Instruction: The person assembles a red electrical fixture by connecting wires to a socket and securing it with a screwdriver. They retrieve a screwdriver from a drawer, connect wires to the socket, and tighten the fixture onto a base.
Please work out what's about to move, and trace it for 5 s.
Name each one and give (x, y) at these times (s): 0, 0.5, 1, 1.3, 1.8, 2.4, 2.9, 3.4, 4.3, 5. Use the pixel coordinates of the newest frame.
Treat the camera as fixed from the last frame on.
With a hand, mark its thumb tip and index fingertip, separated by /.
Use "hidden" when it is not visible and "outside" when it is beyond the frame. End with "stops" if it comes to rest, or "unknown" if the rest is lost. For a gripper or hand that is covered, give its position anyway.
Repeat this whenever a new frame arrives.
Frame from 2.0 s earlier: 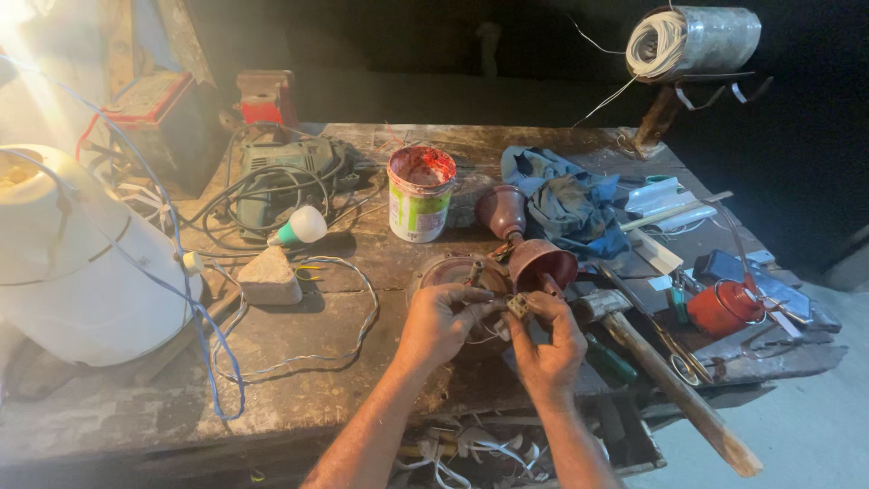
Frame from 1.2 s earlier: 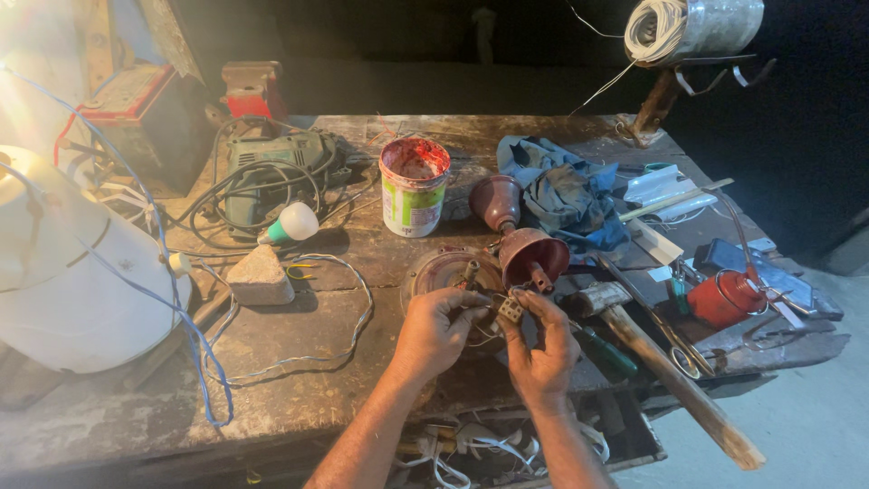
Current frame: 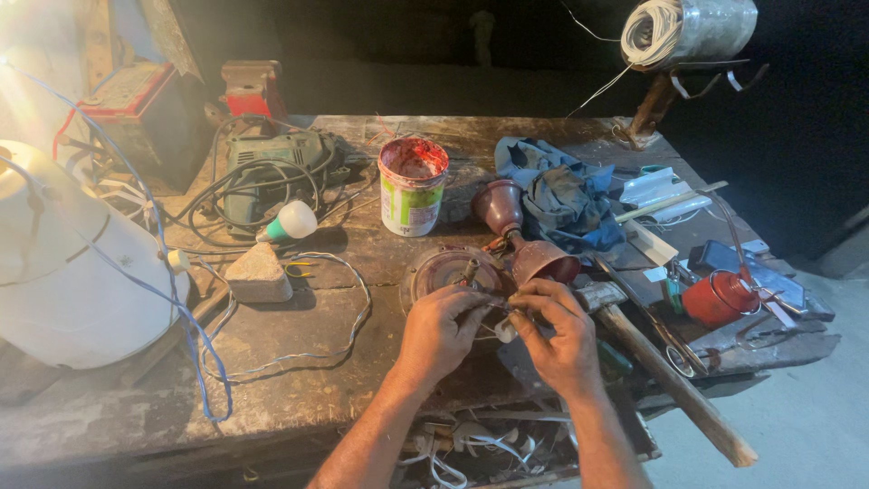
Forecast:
small terminal connector block: (513, 306) (514, 307) (514, 295) (507, 291) (503, 294) (494, 283) (489, 281) (489, 282) (474, 269) (472, 270)
round maroon fan motor with white capacitor and wires: (456, 295) (454, 297) (454, 305) (462, 309) (460, 305) (465, 314) (468, 313) (467, 311) (470, 318) (461, 312)
left hand: (483, 311)/(488, 297) (482, 310)/(485, 298) (475, 300)/(477, 289) (476, 296)/(475, 288) (480, 298)/(476, 290) (457, 277)/(464, 266) (469, 294)/(468, 279) (466, 290)/(465, 277) (448, 286)/(451, 272) (451, 287)/(449, 279)
right hand: (512, 315)/(514, 298) (524, 315)/(515, 298) (521, 303)/(519, 283) (517, 302)/(513, 289) (510, 310)/(514, 297) (505, 298)/(504, 283) (503, 288)/(500, 276) (501, 295)/(494, 272) (486, 267)/(478, 256) (485, 283)/(466, 255)

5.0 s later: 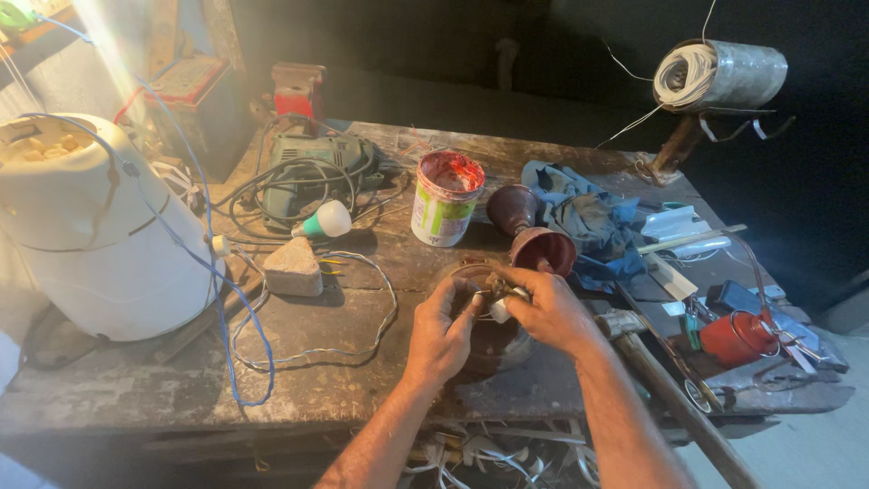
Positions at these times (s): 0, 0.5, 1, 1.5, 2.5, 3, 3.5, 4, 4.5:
round maroon fan motor with white capacitor and wires: (486, 323) (488, 327) (487, 329) (495, 324) (502, 329) (499, 297) stops
long wooden drawer with tools and paper scraps: hidden hidden hidden hidden hidden hidden hidden (735, 476) outside
left hand: (478, 298)/(476, 290) (477, 299)/(474, 291) (482, 301)/(482, 280) (474, 304)/(475, 292) (477, 333)/(493, 286) (469, 323)/(461, 277) (413, 321)/(409, 296) (447, 337)/(445, 315) (471, 367)/(472, 354)
right hand: (509, 298)/(491, 268) (493, 298)/(500, 272) (492, 298)/(490, 276) (572, 321)/(575, 287) (684, 460)/(697, 448) (670, 448)/(686, 439) (665, 448)/(668, 434) outside outside

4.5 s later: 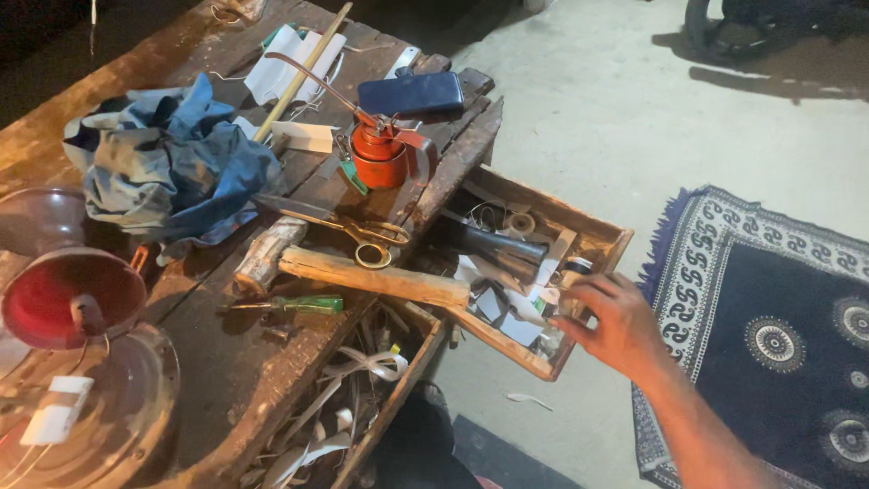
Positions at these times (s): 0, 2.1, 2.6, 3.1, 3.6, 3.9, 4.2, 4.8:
long wooden drawer with tools and paper scraps: (519, 272) (519, 272) (519, 272) (530, 276) (535, 284) (576, 324) (564, 312) (560, 317)
long dark tube: (502, 244) (510, 219) (509, 248) (569, 312) stops
right hand: (555, 320)/(567, 294) (529, 267)/(532, 241) (541, 302)/(535, 259) (575, 318)/(630, 285) (579, 343)/(614, 306) (654, 387)/(680, 356) (648, 401)/(662, 371) (659, 407)/(665, 382)

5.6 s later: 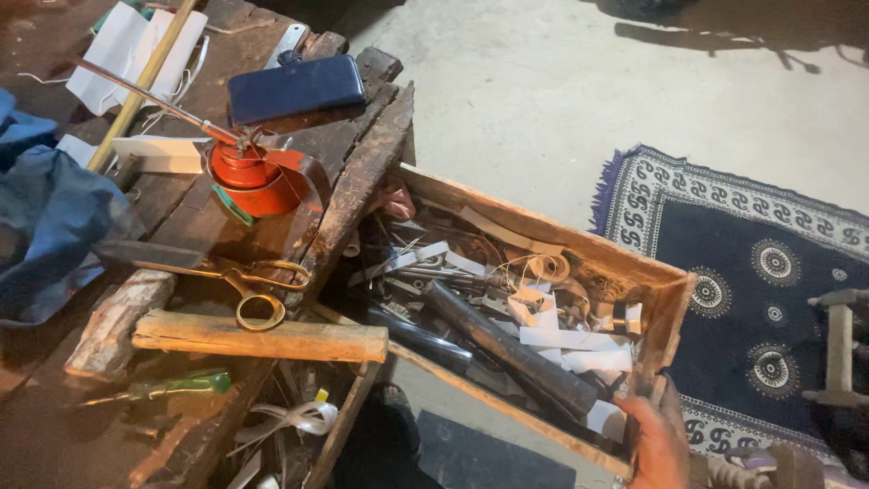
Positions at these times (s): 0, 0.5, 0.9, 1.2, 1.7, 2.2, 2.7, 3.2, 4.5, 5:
long wooden drawer with tools and paper scraps: (513, 315) (531, 316) (511, 301) (418, 261) (358, 218) stops
wide wooden drawer full of wires and spare parts: (292, 424) (292, 424) (292, 424) (292, 424) (256, 474) outside outside outside stops
left hand: outside/(203, 476) outside/(210, 478) outside outside outside outside outside outside outside outside
right hand: (613, 421)/(619, 392) (641, 395)/(659, 360) (609, 373)/(603, 360) (458, 291)/(451, 289) outside outside outside outside outside outside

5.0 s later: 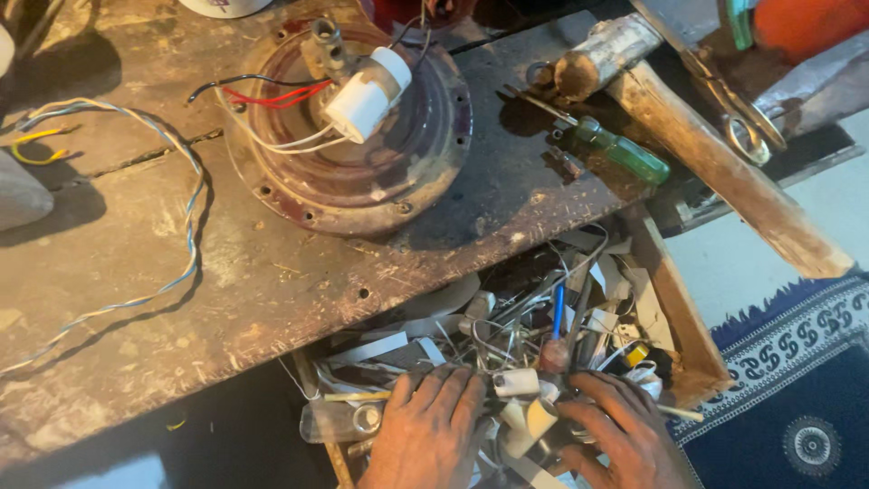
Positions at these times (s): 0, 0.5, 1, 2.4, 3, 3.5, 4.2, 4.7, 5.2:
cream plastic pipe fitting: (530, 424) (530, 424) (530, 424) (530, 424) (488, 345) (493, 326) (504, 334) (513, 307) (502, 289)
white paper strip: (493, 458) (493, 458) (493, 458) (493, 458) (493, 458) (493, 458) (552, 456) (573, 418) (570, 353)
left hand: (467, 425)/(471, 373) (473, 421)/(469, 369) (469, 416)/(475, 373) (471, 419)/(473, 349) (457, 382)/(454, 308) (461, 360)/(448, 306) (519, 427)/(536, 385) (523, 387)/(546, 344) (514, 363)/(529, 323)
right hand: (566, 447)/(564, 403) (495, 315)/(493, 285) (554, 261)/(552, 245) (588, 343)/(571, 298) (592, 304)/(582, 260) (576, 360)/(554, 305) (601, 313)/(585, 272) (634, 382)/(622, 317) (621, 330)/(607, 277)

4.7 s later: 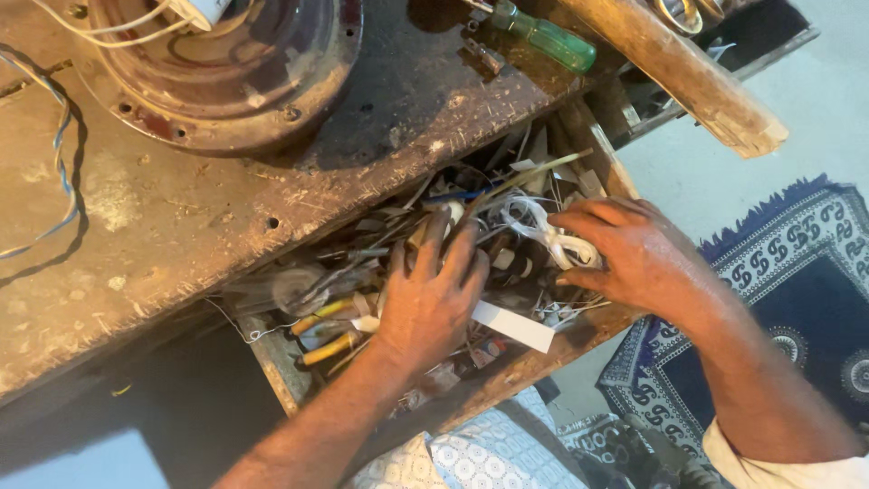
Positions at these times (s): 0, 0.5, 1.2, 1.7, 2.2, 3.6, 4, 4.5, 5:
cream plastic pipe fitting: (441, 221) (420, 199) (378, 227) stops
white paper strip: (509, 325) (494, 258) (489, 223) (483, 240) (487, 244) (507, 280) (506, 250) (479, 206) (497, 261)
left hand: (461, 303)/(479, 256) (442, 275)/(453, 232) (439, 265)/(446, 244) (447, 275)/(444, 245) (469, 276)/(445, 240) (409, 302)/(434, 243) (417, 302)/(428, 247) (401, 312)/(420, 247) (379, 349)/(410, 267)
right hand: (570, 283)/(554, 218) (561, 236)/(540, 181) (524, 309)/(520, 255) (503, 395)/(514, 339) (548, 311)/(505, 251) (540, 297)/(545, 273) (495, 351)/(518, 311) (539, 273)/(551, 270) (537, 305)/(574, 274)

